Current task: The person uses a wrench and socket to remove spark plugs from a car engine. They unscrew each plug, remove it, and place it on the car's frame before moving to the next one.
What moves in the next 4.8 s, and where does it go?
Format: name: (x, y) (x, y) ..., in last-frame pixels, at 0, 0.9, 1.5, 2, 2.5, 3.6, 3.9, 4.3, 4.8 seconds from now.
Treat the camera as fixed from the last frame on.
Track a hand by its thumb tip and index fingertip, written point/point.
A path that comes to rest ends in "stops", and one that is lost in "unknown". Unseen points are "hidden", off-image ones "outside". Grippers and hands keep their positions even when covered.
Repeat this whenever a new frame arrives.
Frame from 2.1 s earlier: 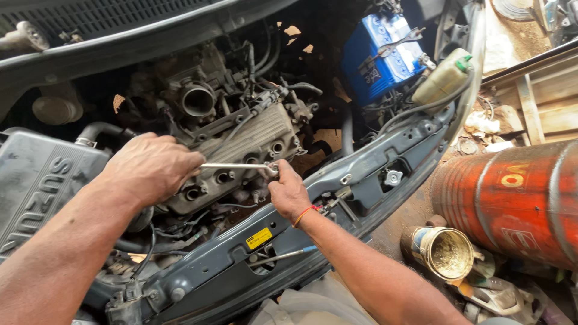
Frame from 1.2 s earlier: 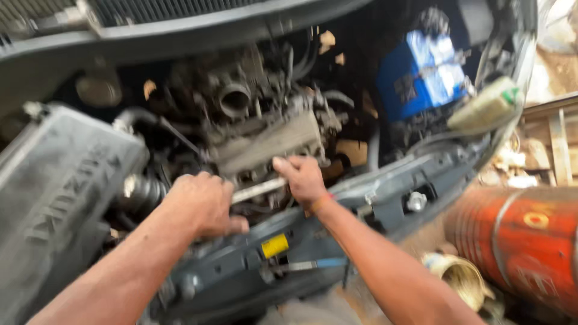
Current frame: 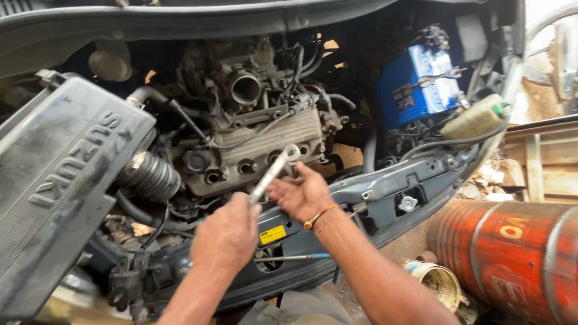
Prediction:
silver double-ended ring spanner: (264, 183) (225, 287) (297, 251) (339, 215) (339, 215) (308, 229) stops
left hand: (257, 205)/(242, 209) (226, 305)/(219, 286) (274, 258)/(275, 240) (315, 226)/(315, 207) (315, 241)/(315, 211) (247, 206)/(237, 189) stops
right hand: (301, 164)/(284, 178) (292, 189)/(290, 172) (366, 210)/(372, 194) (373, 241)/(376, 228) (348, 238)/(349, 225) (288, 168)/(293, 157) (281, 169)/(293, 160) (318, 166)/(314, 149) (292, 177)/(286, 167)

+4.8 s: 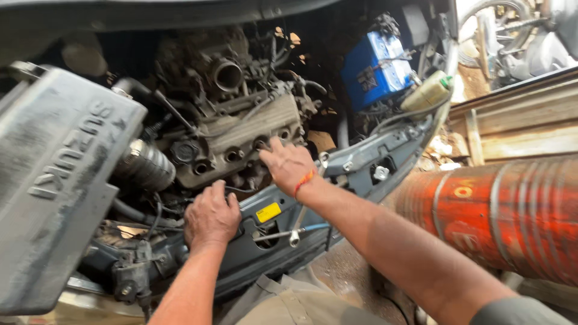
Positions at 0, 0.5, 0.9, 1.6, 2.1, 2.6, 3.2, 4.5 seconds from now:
L-shaped spark plug socket wrench: (266, 150) (271, 156) stops
right hand: (275, 166)/(267, 157) (290, 166)/(290, 153) (281, 156)/(284, 156) (285, 170)/(284, 161) (277, 159)/(279, 156) (286, 137)/(271, 153) (287, 161)/(299, 151) (280, 160)/(278, 161)

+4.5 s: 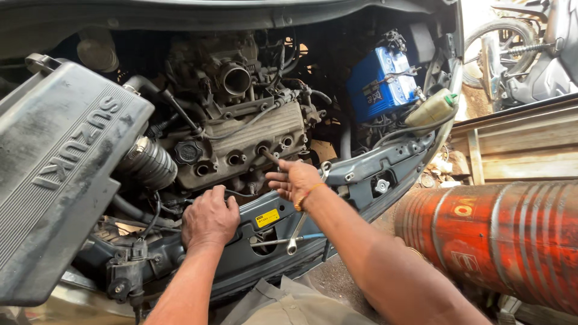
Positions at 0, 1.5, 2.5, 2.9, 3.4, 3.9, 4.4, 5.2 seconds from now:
L-shaped spark plug socket wrench: (274, 160) (258, 160) (261, 160) (265, 156) (275, 160) (267, 153) (273, 157) (267, 153)
right hand: (283, 161)/(280, 163) (260, 174)/(262, 157) (275, 166)/(268, 150) (264, 163)/(265, 170) (299, 160)/(297, 155) (277, 177)/(270, 175) (284, 174)/(285, 168) (276, 173)/(270, 170)

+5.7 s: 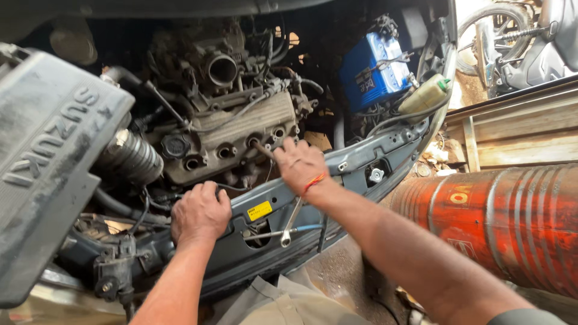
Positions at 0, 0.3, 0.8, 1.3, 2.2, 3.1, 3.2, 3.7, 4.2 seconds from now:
right hand: (283, 165)/(281, 158) (292, 150)/(281, 153) (263, 166)/(270, 167) (273, 141)/(272, 156) (273, 171)/(276, 161) (284, 139)/(290, 152) (275, 139)/(272, 158) (287, 136)/(286, 154) (279, 174)/(282, 161)

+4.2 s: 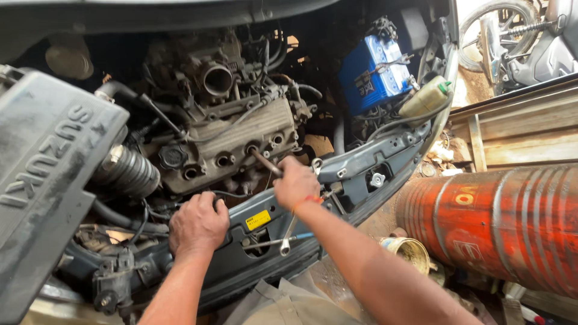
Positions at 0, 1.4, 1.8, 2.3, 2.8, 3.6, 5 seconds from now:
right hand: (277, 182)/(280, 169) (287, 168)/(286, 154) (268, 169)/(264, 158) (255, 170)/(265, 165) (273, 167)/(286, 167) (262, 175)/(274, 167) (268, 183)/(274, 175)

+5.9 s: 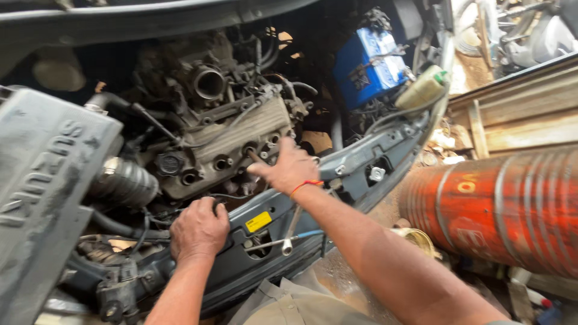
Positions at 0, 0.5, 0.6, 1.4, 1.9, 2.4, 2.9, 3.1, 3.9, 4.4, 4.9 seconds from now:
L-shaped spark plug socket wrench: (258, 160) (263, 165) (261, 163) (262, 180) (292, 199) (302, 214) (275, 178) (273, 177) (258, 164) (251, 171) (260, 168)
left hand: (221, 206)/(213, 205) (222, 207)/(213, 205) (225, 205)/(215, 204) (248, 161)/(260, 167) (268, 186)/(289, 196) (265, 183)/(277, 187) (270, 171)/(276, 174) (267, 171)/(273, 172) (252, 166)/(257, 176) (250, 159)/(262, 160) (250, 158)/(261, 164)
right hand: (254, 171)/(286, 152) (259, 175)/(279, 173) (262, 169)/(275, 179) (293, 173)/(285, 187) (311, 223)/(301, 228) (326, 242)/(316, 226) (288, 195)/(284, 180) (285, 194)/(280, 177) (255, 165)/(260, 166) (255, 170)/(261, 168) (264, 167)/(262, 167)

